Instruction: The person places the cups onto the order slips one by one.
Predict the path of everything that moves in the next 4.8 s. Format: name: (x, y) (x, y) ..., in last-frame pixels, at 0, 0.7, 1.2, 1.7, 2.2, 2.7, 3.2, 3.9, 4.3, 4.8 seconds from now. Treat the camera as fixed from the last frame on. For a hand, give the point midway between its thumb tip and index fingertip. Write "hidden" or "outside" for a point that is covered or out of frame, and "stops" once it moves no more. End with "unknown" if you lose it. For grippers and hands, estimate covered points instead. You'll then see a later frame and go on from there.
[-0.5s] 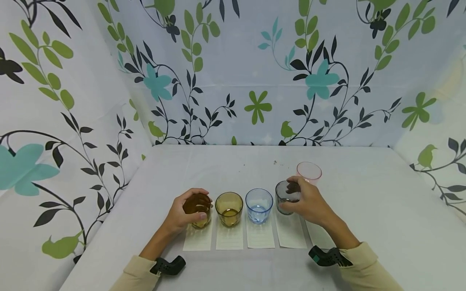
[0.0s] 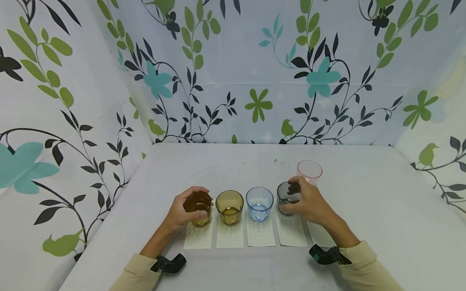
pink translucent cup: (309, 172) (309, 172) (309, 172) (309, 172) (309, 172) (307, 175) (307, 175) (316, 178) (320, 185) (322, 192)
right hand: (281, 194) (281, 189) (287, 173) (297, 162) (298, 158) (297, 163) (296, 165) (306, 168) (309, 176) (311, 183)

